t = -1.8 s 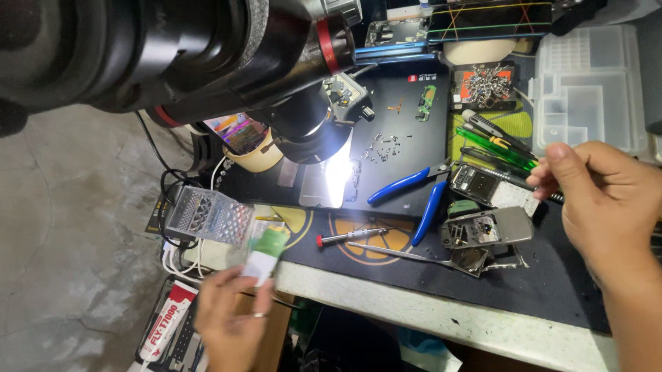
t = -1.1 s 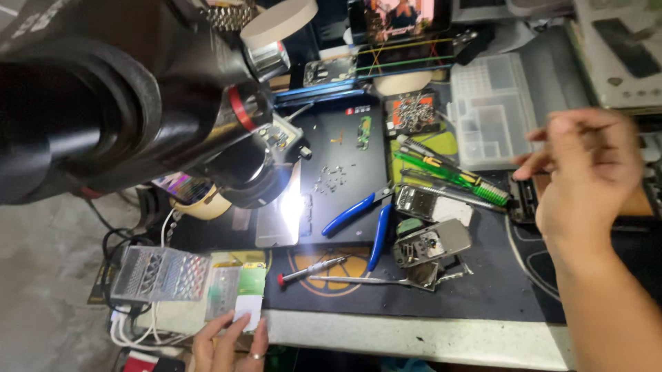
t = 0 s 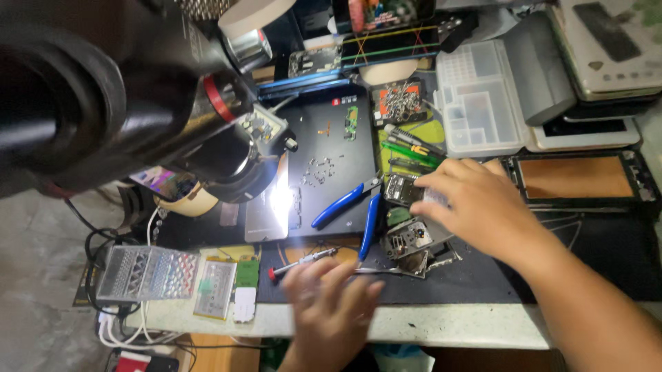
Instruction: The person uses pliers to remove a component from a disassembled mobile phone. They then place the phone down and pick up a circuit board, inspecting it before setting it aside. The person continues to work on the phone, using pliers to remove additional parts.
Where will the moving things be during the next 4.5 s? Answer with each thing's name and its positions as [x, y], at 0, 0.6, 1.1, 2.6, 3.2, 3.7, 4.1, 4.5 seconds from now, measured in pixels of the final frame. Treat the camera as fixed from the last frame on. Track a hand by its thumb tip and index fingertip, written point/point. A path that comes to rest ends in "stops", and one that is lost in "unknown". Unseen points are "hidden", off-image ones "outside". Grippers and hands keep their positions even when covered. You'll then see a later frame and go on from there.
disassembled phone with white keypad: [414, 192] [421, 200] [426, 206] [491, 128] [497, 124] [560, 104] [464, 149] [440, 174]
grey phone back housing: [416, 237] [416, 237] [426, 245] [419, 254] stops
left hand: [376, 283]/[363, 277] [397, 280]/[399, 258] [419, 260]/[408, 227] [411, 206]/[416, 207] [413, 148]/[414, 142] [462, 108]/[463, 90] [409, 127]/[409, 122] [389, 185]/[393, 171]
right hand: [417, 211]/[421, 184] [430, 214]/[427, 183] [426, 220]/[439, 190] [494, 125]/[502, 107] [501, 123]/[511, 105] [616, 89]/[569, 88] [487, 127]/[455, 131] [462, 151]/[432, 155]

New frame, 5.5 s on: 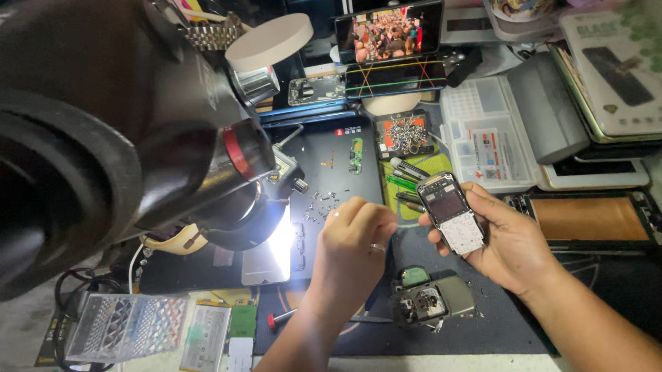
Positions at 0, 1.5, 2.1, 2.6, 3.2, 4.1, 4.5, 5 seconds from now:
disassembled phone with white keypad: [452, 215] [478, 192] [468, 195] [493, 191] [504, 188] [487, 195] [482, 198] [476, 205]
blue-handled cutting pliers: hidden [408, 227] [433, 229] [446, 222] [423, 210] [429, 222] [424, 219] [423, 222]
left hand: [393, 225]/[389, 223] [416, 255]/[406, 229] [439, 262]/[429, 230] [460, 271]/[447, 221] [422, 247]/[421, 220] [415, 257]/[443, 211] [411, 265]/[441, 214] [409, 260]/[439, 221]
right hand: [475, 190]/[444, 193] [515, 166]/[469, 168] [448, 235]/[466, 183] [463, 215]/[501, 178] [514, 178]/[509, 168] [519, 172]/[477, 167] [513, 177]/[474, 167] [498, 179]/[467, 176]

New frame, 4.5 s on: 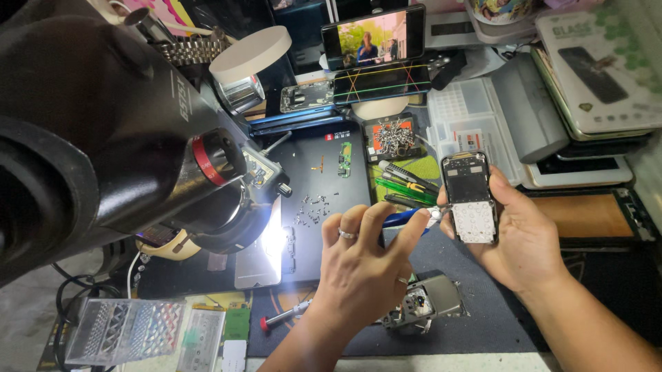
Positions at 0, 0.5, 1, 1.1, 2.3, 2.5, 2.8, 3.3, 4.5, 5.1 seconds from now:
disassembled phone with white keypad: [470, 198] [466, 205] [469, 203] [470, 204] [469, 208] [469, 209] [469, 209] [473, 210] [492, 186] [512, 189]
blue-handled cutting pliers: [410, 220] [410, 223] [408, 223] [409, 224] [408, 226] [407, 227] [409, 228] [411, 234] [421, 238] [430, 242]
left hand: [400, 266]/[425, 215] [399, 262]/[426, 222] [400, 272]/[426, 219] [400, 271]/[426, 219] [399, 255]/[426, 219] [400, 263]/[425, 220] [404, 260]/[424, 220] [409, 263]/[424, 223] [412, 267]/[438, 232] [414, 278]/[422, 246]
right hand: [498, 176]/[461, 168] [485, 179]/[456, 177] [490, 175]/[461, 177] [492, 176]/[462, 178] [492, 183]/[465, 177] [492, 187]/[464, 180] [493, 187]/[465, 179] [504, 193]/[477, 182] [524, 164]/[478, 153] [567, 151]/[526, 144]

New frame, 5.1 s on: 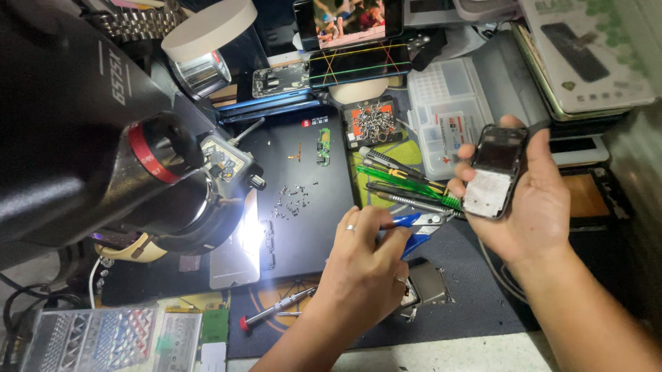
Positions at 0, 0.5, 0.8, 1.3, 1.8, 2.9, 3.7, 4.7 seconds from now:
disassembled phone with white keypad: [494, 172] [508, 174] [506, 174] [508, 177] [508, 179] [489, 188] [494, 185] [483, 191]
left hand: [399, 266]/[406, 234] [404, 264]/[405, 247] [415, 251]/[400, 249] [426, 262]/[406, 255] [414, 263]/[412, 245] [404, 257]/[409, 245] [407, 249]/[401, 241] [410, 255]/[404, 247]
right hand: [548, 131]/[509, 125] [569, 133]/[524, 135] [567, 134]/[521, 134] [572, 138]/[525, 138] [576, 143]/[526, 137] [528, 142]/[487, 137] [538, 138]/[498, 134] [514, 143]/[478, 141]

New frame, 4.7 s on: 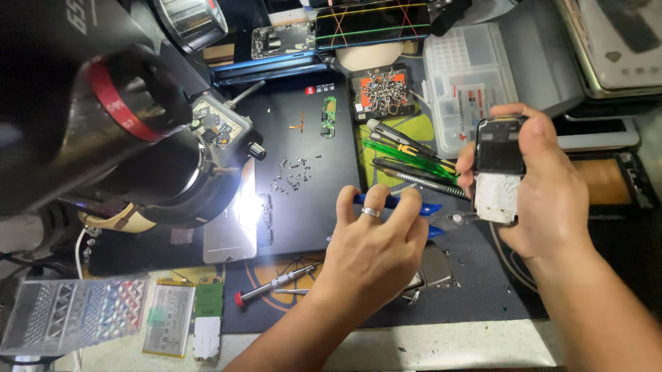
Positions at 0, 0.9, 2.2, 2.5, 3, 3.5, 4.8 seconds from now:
disassembled phone with white keypad: [499, 172] [519, 160] [567, 165] [570, 174] [565, 185] [557, 189] [546, 197]
blue-handled cutting pliers: [429, 218] [442, 219] [450, 236] [451, 236] [452, 240] [447, 244] [448, 247]
left hand: [415, 236]/[409, 228] [436, 252]/[429, 232] [459, 264]/[450, 248] [457, 261]/[447, 249] [465, 262]/[442, 263] [459, 260]/[438, 266] [461, 262]/[434, 277]
right hand: [541, 120]/[498, 117] [562, 121]/[525, 114] outside/[604, 129] outside/[621, 137] [658, 201]/[630, 155] [642, 206]/[608, 154] [613, 216]/[605, 165]

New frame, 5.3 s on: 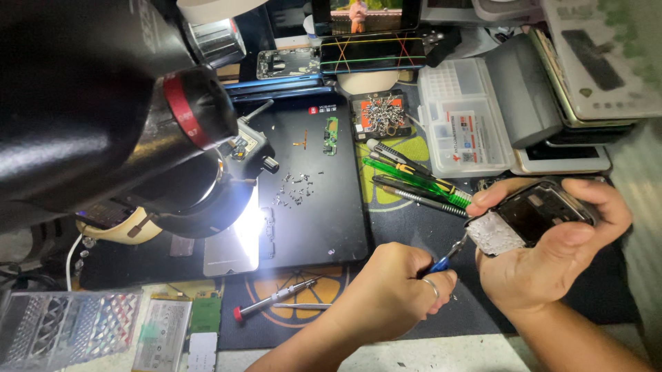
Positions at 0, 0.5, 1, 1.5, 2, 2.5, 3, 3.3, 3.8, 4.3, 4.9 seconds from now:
disassembled phone with white keypad: [525, 217] [538, 209] [545, 188] [540, 189] [537, 185] [491, 172] [474, 167] [471, 170] [474, 173] [474, 176] [467, 185]
blue-handled cutting pliers: [441, 265] [441, 275] [421, 235] [437, 233] [442, 236] [402, 201] [382, 190] [391, 192] [388, 192] [386, 195] [383, 209]
left hand: [450, 278]/[435, 302] [456, 280]/[447, 305] [435, 258]/[434, 252] [424, 278]/[434, 237] [432, 290]/[441, 232] [404, 248]/[400, 199] [386, 230]/[381, 189] [389, 233]/[385, 195] [384, 239]/[397, 176] [384, 240]/[397, 177] [381, 240]/[393, 186]
right hand: [580, 230]/[561, 189] [614, 215]/[572, 176] [624, 168]/[577, 151] [611, 166]/[573, 142] [612, 167]/[564, 146] [500, 167]/[531, 143] [485, 166]/[491, 143] [469, 169]/[490, 147] [473, 172]/[489, 153] [473, 176]/[490, 155] [462, 191]/[483, 169]

